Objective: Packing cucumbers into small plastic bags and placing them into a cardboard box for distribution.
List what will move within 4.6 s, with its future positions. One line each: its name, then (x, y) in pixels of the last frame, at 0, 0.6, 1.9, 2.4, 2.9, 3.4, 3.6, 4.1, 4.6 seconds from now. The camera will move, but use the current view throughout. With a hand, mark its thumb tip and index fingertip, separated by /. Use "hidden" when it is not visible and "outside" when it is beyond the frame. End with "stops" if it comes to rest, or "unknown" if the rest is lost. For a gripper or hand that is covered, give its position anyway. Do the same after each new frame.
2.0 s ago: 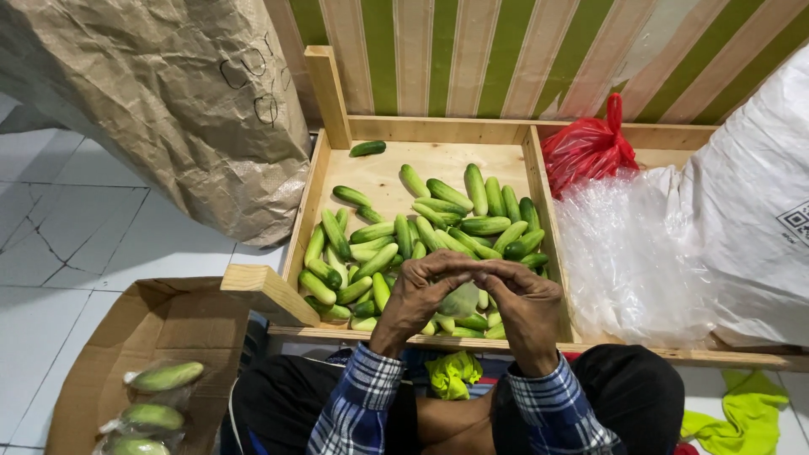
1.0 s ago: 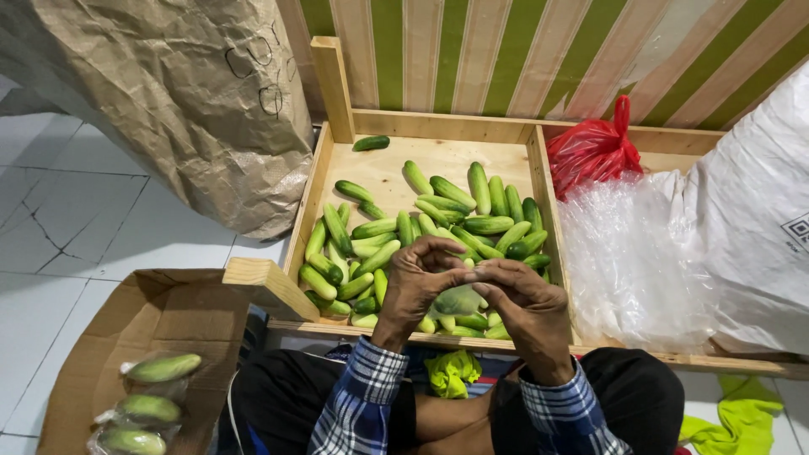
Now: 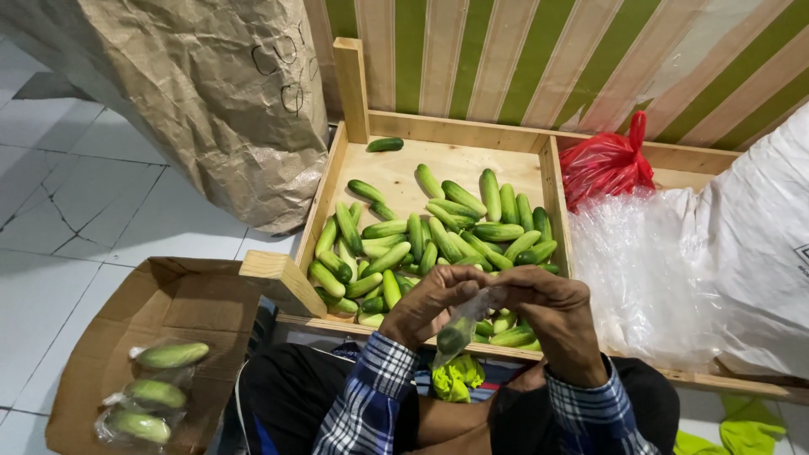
cucumber in a clear plastic bag: (455, 334) (483, 360) (481, 371) (450, 327) (470, 281) (452, 332) (449, 333) (480, 290) (459, 341)
left hand: (475, 289)/(493, 286) (477, 296)/(490, 317) (481, 304)/(491, 328) (487, 290)/(485, 311) (431, 267)/(454, 289) (441, 335)/(465, 329) (439, 338)/(458, 332) (484, 329)/(493, 331) (453, 332)/(456, 328)
right hand: (501, 305)/(493, 281) (517, 284)/(511, 250) (493, 311)/(486, 293) (483, 300)/(486, 290) (482, 279)/(479, 262) (469, 371)/(466, 364) (464, 380)/(462, 372) (475, 355)/(475, 349) (464, 331)/(461, 319)

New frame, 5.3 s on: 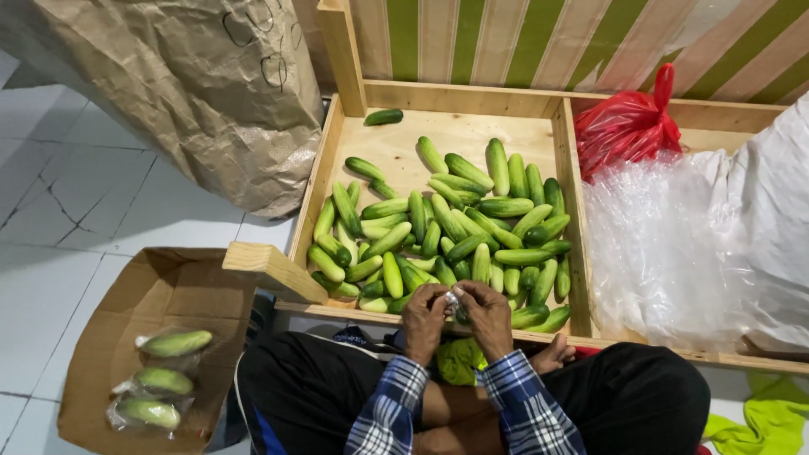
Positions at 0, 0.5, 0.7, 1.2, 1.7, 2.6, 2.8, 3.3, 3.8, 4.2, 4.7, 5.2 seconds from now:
cucumber in a clear plastic bag: (458, 312) (452, 320) (453, 323) (452, 325) (451, 326) (464, 329) (467, 326) (463, 325) (451, 324) (403, 322) (278, 357) (178, 331)
left hand: (446, 295)/(448, 290) (445, 310)/(444, 300) (446, 310)/(444, 298) (447, 310)/(442, 301) (445, 310)/(447, 299) (457, 308)/(442, 297) (459, 307)/(464, 303) (451, 311)/(455, 309) (437, 307)/(438, 308) (373, 301)/(374, 301) (239, 345)/(240, 344) (133, 334)/(135, 335)
right hand: (453, 290)/(451, 285) (453, 299)/(457, 294) (452, 298)/(454, 292) (446, 303)/(448, 297) (450, 313)/(452, 304) (464, 307)/(463, 308) (470, 307)/(465, 303) (462, 307)/(459, 300) (458, 306)/(459, 292) (412, 344)/(420, 288) (323, 345)/(314, 327) (208, 332)/(220, 303)

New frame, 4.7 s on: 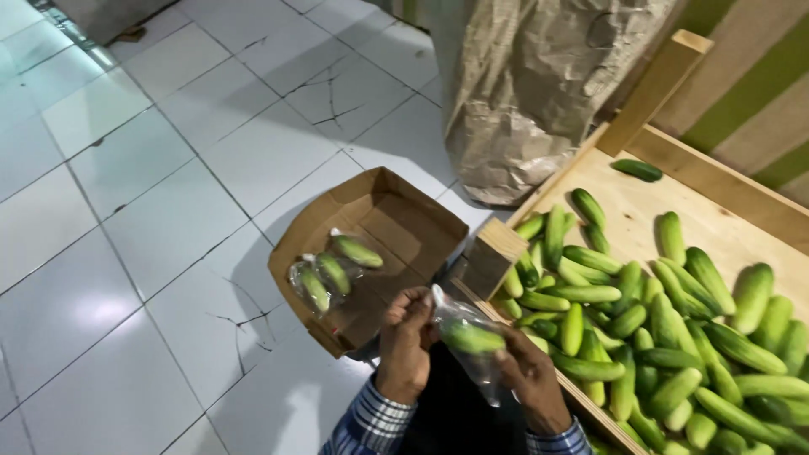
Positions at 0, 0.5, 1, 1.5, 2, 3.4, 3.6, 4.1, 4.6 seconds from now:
cucumber in a clear plastic bag: (471, 339) (387, 252) (376, 239) (375, 235) (377, 236) (406, 247) stops
pale green cucumber: hidden hidden hidden hidden hidden hidden hidden (611, 389) (659, 378)
left hand: (430, 298)/(430, 297) (352, 230)/(352, 231) (350, 217)/(349, 220) (347, 216)/(348, 216) (360, 235)/(356, 220) (505, 351)/(517, 349) (617, 407)/(640, 404) (596, 390)/(633, 384) (662, 392)/(664, 364)
right hand: (497, 351)/(490, 327) (400, 266)/(415, 248) (394, 252)/(408, 249) (392, 271)/(395, 251) (379, 274)/(377, 266) (506, 381)/(507, 373) (615, 401)/(626, 398) (597, 394)/(613, 388) (632, 435)/(660, 442)

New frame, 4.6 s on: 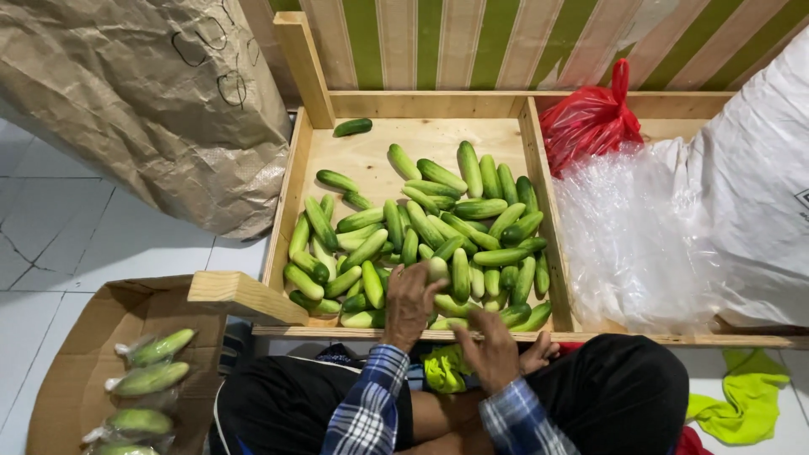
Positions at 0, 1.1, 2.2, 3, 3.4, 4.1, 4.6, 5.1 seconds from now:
pale green cucumber: (436, 276) (424, 316) (446, 314) (443, 317) (445, 308) (449, 311) (427, 315) (416, 318)
neon yellow wiping cloth: (446, 368) (439, 368) (445, 350) (440, 371) (455, 328) (452, 353) (466, 315) (448, 344)
left hand: (445, 283)/(432, 263) (411, 299)/(417, 284) (429, 303)/(445, 288) (426, 302)/(441, 289) (433, 296)/(440, 286) (439, 297)/(446, 291) (416, 284)/(427, 278) (403, 290)/(419, 284)
right hand: (453, 327)/(470, 315) (445, 390)/(442, 361) (473, 369)/(454, 345) (452, 389)/(447, 367) (478, 357)/(466, 326) (468, 386)/(455, 353) (472, 351)/(469, 327) (454, 375)/(445, 352)

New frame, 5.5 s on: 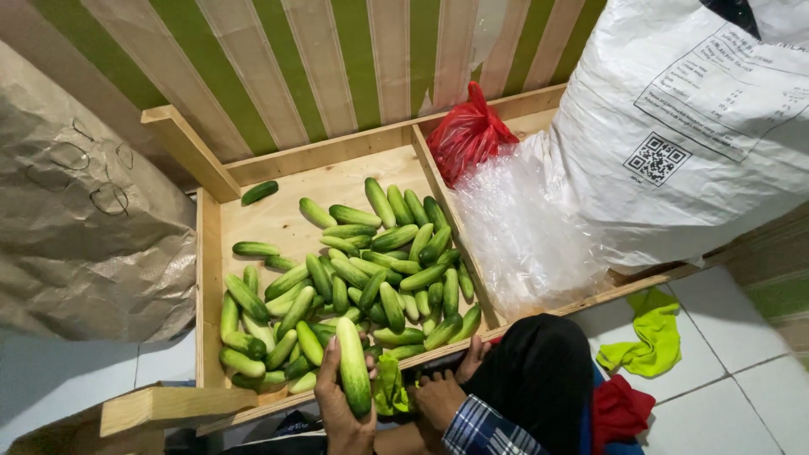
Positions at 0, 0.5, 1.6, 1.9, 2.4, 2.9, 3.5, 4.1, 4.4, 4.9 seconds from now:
pale green cucumber: (353, 367) (347, 368) (348, 369) (351, 369) (385, 333) (373, 340) (412, 315) (420, 296) (403, 308) (395, 321)
small clear plastic bag: hidden hidden (548, 232) (544, 229) (392, 278) (353, 292) (353, 304) (364, 333) (332, 339) (365, 344)
left hand: (332, 341)/(348, 331) (325, 343)/(344, 332) (327, 343)/(353, 338) (332, 342)/(354, 334) (367, 308)/(390, 300) (358, 318)/(362, 299) (358, 332)/(329, 299) (361, 335)/(329, 292) (369, 331)/(338, 320) (345, 341)/(346, 333)
right hand: (418, 399)/(417, 396) (438, 365)/(439, 359) (551, 222)/(550, 220) (556, 219)/(557, 215) (452, 300)/(457, 296) (422, 319)/(419, 311) (407, 307)/(399, 298) (396, 314)/(402, 293) (375, 317)/(385, 304) (381, 326)/(379, 306)

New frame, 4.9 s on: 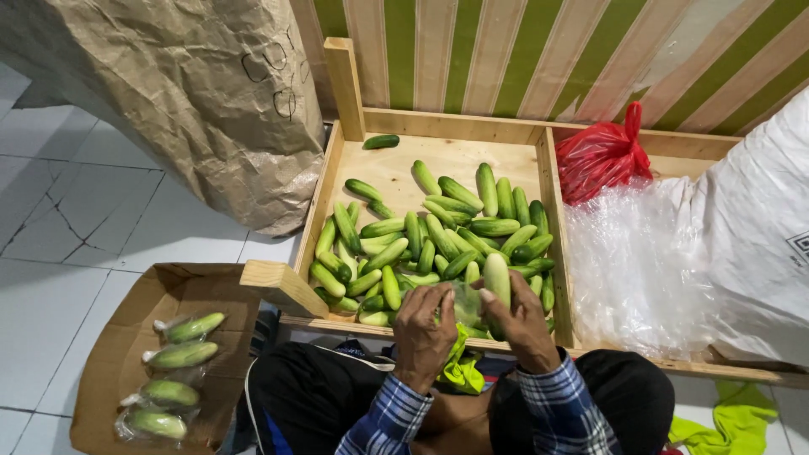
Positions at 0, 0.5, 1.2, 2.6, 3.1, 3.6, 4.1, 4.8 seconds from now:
pale green cucumber: (497, 293) (487, 304) (473, 295) (465, 296) (468, 303) (463, 303) (469, 310) (470, 298)
small clear plastic bag: (463, 302) (463, 293) (472, 287) (465, 288) (468, 295) (464, 295) (469, 301) (473, 289)
left hand: (448, 292)/(451, 285) (451, 284)/(454, 276) (465, 267)/(469, 269) (440, 273)/(458, 263) (459, 277)/(455, 265) (452, 277)/(454, 273) (467, 280)/(467, 275) (477, 270)/(474, 266)
right hand: (483, 293)/(484, 275) (486, 323)/(480, 285) (492, 299)/(492, 297) (489, 273)/(495, 269) (488, 278)/(490, 271) (486, 277)/(487, 268) (476, 282)/(477, 275) (482, 273)/(487, 264)

